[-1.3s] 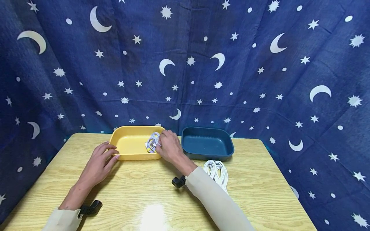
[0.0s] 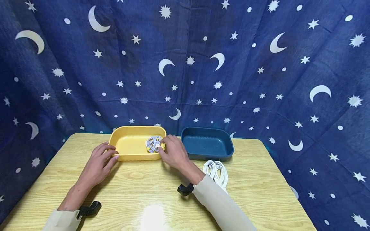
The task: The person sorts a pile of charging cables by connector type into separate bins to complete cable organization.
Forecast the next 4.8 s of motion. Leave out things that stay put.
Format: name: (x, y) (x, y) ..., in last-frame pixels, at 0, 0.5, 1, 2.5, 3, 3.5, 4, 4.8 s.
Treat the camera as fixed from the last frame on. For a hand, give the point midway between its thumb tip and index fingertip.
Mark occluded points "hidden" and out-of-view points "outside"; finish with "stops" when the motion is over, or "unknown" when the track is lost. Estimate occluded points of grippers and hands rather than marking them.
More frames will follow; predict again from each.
left hand: (118, 157) (117, 157) (118, 157) (137, 155) (148, 159) (159, 160) (170, 160) (179, 156)
right hand: (161, 146) (165, 151) (171, 157) (194, 161) (200, 163) (200, 166) (203, 170) (209, 176)

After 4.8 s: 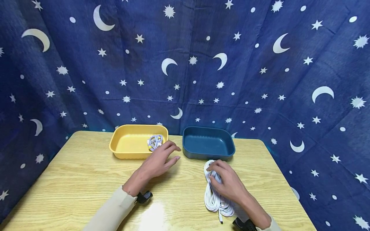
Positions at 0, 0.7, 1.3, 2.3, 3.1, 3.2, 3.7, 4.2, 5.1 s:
white figure-eight coiled cable: (212, 186) (212, 186) (211, 183) (207, 182) (209, 178) (209, 177) (211, 172) (213, 167) (212, 148)
left hand: (181, 155) (191, 153) stops
right hand: (210, 175) (212, 178) (210, 179) (209, 178) (211, 173) (212, 173) (214, 167) (218, 162) (218, 146)

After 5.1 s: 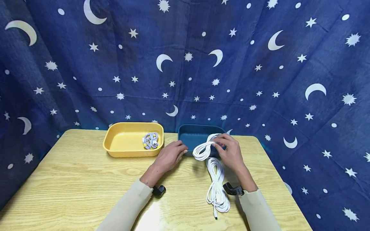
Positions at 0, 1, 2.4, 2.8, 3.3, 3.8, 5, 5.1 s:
right hand: (214, 143) (210, 142) (214, 146) (215, 150) (213, 159) (215, 172) (212, 182) (212, 181)

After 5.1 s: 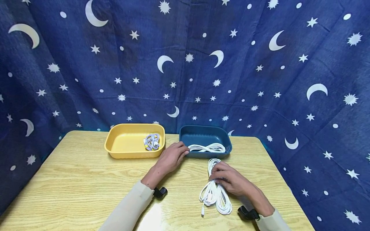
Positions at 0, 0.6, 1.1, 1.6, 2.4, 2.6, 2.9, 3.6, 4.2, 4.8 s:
white coiled cable with protruding plug: (213, 182) (211, 179) (212, 175) (214, 171) (215, 159) (215, 154) (213, 148) (209, 136) (206, 140) (205, 143)
right hand: (213, 182) (214, 178) (214, 174) (217, 169) (219, 157) (220, 153) (220, 145) (213, 135) (209, 138) (208, 142)

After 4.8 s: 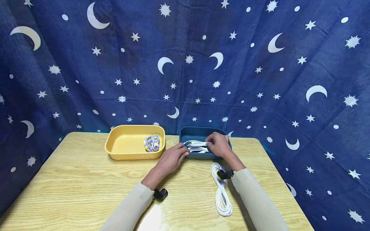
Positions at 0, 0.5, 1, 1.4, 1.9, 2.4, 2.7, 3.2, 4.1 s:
right hand: (208, 143) (209, 142) (216, 145) (215, 151) (215, 160) (218, 170) (221, 177) (223, 185) (221, 188)

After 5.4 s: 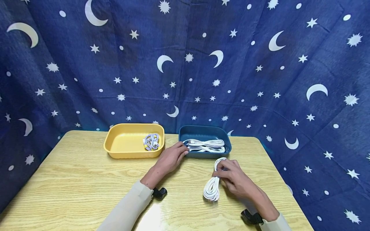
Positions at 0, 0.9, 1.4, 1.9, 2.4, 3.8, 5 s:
white tightly coiled cable: (216, 179) (214, 166) (215, 157) (213, 149) (211, 144) (205, 137) (204, 140)
right hand: (218, 178) (217, 166) (220, 156) (218, 149) (215, 143) (209, 135) (206, 138)

